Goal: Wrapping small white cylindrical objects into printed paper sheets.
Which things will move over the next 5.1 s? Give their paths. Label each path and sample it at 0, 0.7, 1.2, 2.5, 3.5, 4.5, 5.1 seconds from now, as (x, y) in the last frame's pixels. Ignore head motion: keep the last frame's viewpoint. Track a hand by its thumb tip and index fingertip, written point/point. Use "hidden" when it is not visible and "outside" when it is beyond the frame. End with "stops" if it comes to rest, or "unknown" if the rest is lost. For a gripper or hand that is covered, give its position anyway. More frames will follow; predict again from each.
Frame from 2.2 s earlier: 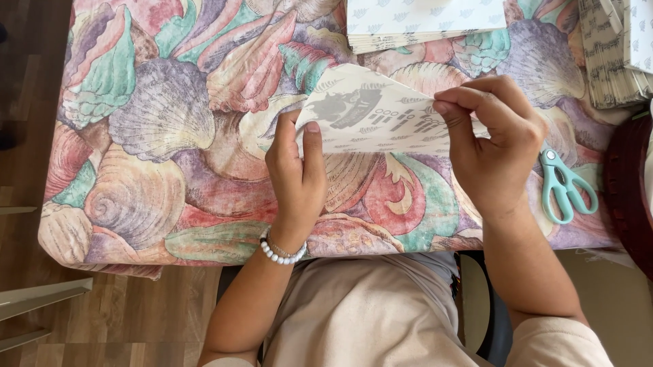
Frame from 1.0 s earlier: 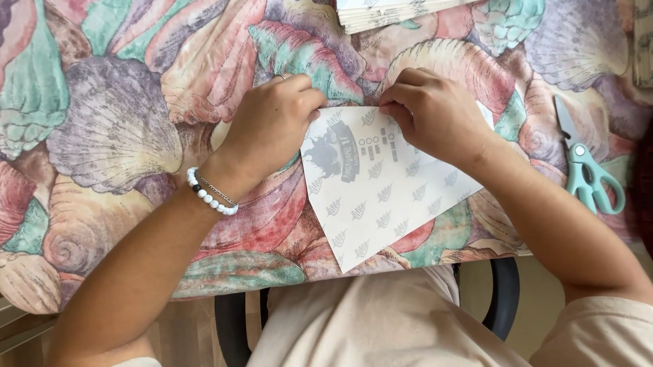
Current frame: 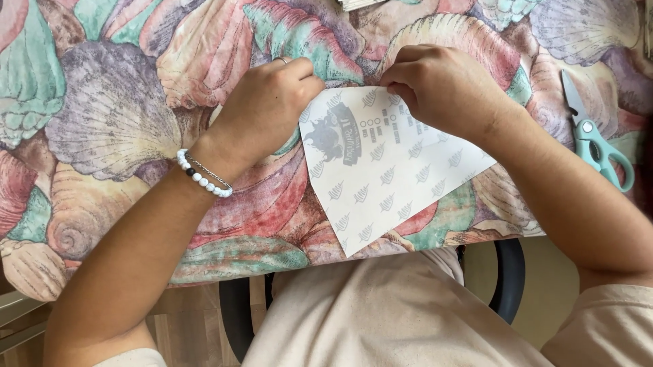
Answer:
left hand: (287, 86)/(298, 105) (299, 90)/(301, 107) (317, 98)/(311, 106) (316, 110)/(303, 119) (327, 119)/(342, 102) (326, 124)/(361, 98) (342, 121)/(356, 100)
right hand: (389, 82)/(382, 86) (394, 88)/(377, 91) (405, 96)/(366, 91) (397, 107)/(346, 93) (408, 102)/(386, 98) (477, 99)/(423, 89) (463, 104)/(419, 93)

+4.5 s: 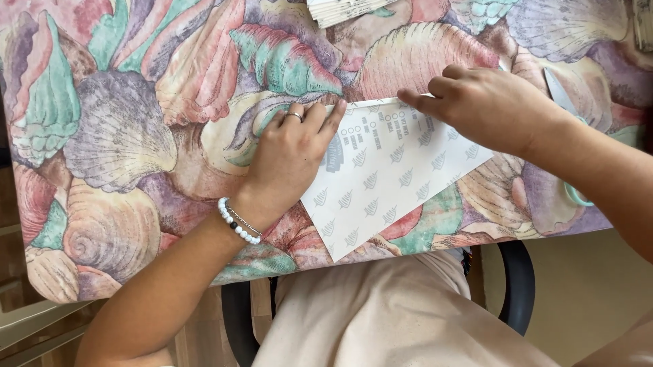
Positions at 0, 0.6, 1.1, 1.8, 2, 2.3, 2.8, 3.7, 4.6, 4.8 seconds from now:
white printed paper sheet: (375, 168) (376, 167) (383, 162) (383, 164) (384, 164) (384, 164) (390, 161) (389, 159) (380, 161) (379, 161)
left hand: (309, 129)/(341, 103) (324, 125)/(337, 104) (337, 128)/(353, 100) (340, 132)/(370, 97) (340, 133)/(369, 96) (343, 132)/(381, 101) (372, 123)/(382, 98) (373, 128)/(401, 94) (340, 128)/(356, 98) (336, 137)/(340, 99)
right hand: (458, 97)/(404, 91) (444, 103)/(401, 95) (443, 104)/(425, 91) (453, 100)/(407, 91) (449, 98)/(409, 94) (447, 99)/(397, 96) (466, 95)/(438, 90) (460, 104)/(424, 91) (396, 124)/(406, 84) (393, 129)/(400, 89)

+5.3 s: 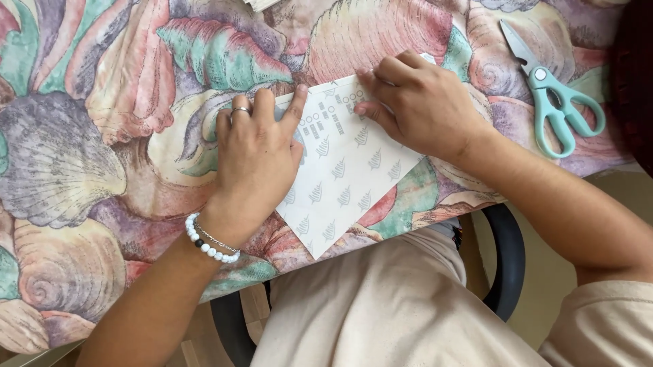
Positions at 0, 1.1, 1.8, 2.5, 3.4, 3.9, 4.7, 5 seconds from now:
white printed paper sheet: (342, 151) (360, 146) (327, 0) (428, 98) (370, 84) (393, 101) (401, 114) (391, 112)
left hand: (289, 137)/(302, 87) (354, 96)/(347, 85) (236, 51)/(233, 16) (220, 78)/outside (276, 87)/(279, 75) (290, 129)/(299, 120) (295, 162)/(305, 159) (299, 159)/(301, 161)
right hand: (359, 106)/(363, 74) (475, 132)/(503, 82) (401, 63)/outside (451, 52)/outside (341, 189)/(334, 163) (337, 203)/(337, 160) (352, 156)/(334, 146) (374, 149)/(360, 143)

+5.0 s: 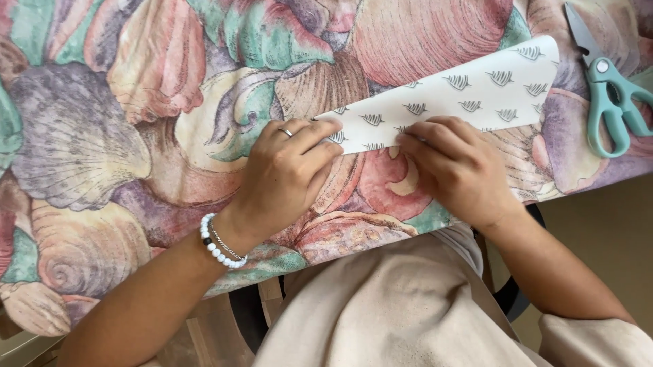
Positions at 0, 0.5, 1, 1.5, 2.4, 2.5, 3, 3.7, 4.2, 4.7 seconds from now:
white printed paper sheet: (439, 104) (437, 104) (436, 104) (435, 105) (431, 104) (433, 103) (432, 103) (435, 93) (415, 106) (422, 103)
left hand: (335, 150)/(337, 152) (328, 148)/(339, 142) (330, 150)/(351, 124) (319, 152)/(347, 133) (334, 151)/(367, 137) (336, 150)/(367, 138) (337, 154)/(366, 139) (353, 159)/(364, 149) (346, 158)/(359, 147) (342, 158)/(384, 142)
right hand: (414, 142)/(400, 136) (459, 128)/(453, 127) (477, 126)/(476, 125) (473, 129)/(477, 131) (469, 133)/(454, 127) (470, 133)/(458, 126) (473, 131)/(477, 125) (396, 127)/(359, 104) (437, 70)/(418, 68) (456, 120)/(452, 109)

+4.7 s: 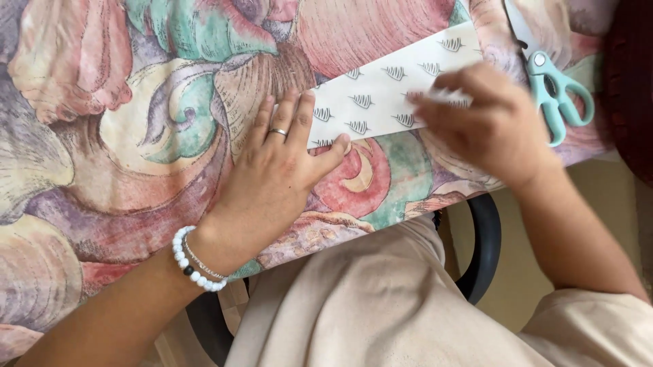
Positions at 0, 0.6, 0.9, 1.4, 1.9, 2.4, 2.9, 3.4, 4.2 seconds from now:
left hand: (299, 153)/(343, 135) (290, 144)/(345, 135) (314, 149)/(346, 132) (323, 156)/(358, 138) (386, 123)/(404, 118) (390, 122)/(382, 134) (366, 123)/(388, 127) (371, 118)/(381, 129) (355, 113)/(379, 97)
right hand: (415, 111)/(411, 101) (479, 110)/(455, 113) (469, 109)/(457, 113) (453, 110)/(438, 112) (440, 112)/(438, 112) (463, 103)/(450, 105) (457, 103)/(454, 105) (419, 60)/(412, 36) (432, 116)/(418, 117)

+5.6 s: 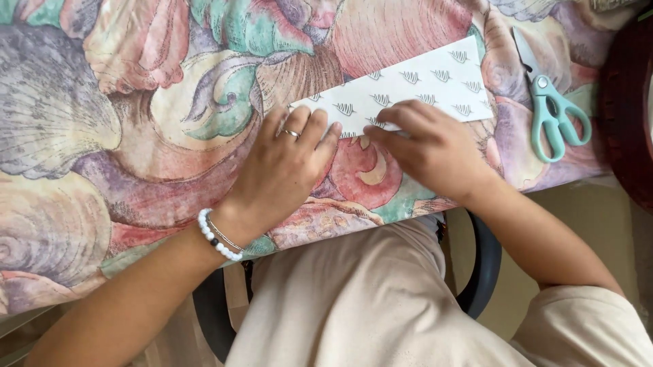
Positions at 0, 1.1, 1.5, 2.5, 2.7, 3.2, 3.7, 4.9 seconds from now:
white printed paper sheet: (400, 90) (400, 94) (403, 87) (391, 100) (397, 99) (396, 93) (384, 106) outside
left hand: (324, 145)/(335, 128) (322, 142)/(325, 139) (316, 137)/(324, 143) (317, 153)/(362, 134) (309, 153)/(364, 130) (310, 166)/(347, 124) (311, 175)/(347, 124) (310, 153)/(297, 78)
right hand: (385, 129)/(369, 131) (381, 136)/(384, 135) (354, 130)/(343, 112) (442, 117)/(444, 118) (444, 127)/(443, 124) (374, 127)/(363, 85) (408, 88)/(397, 66) outside

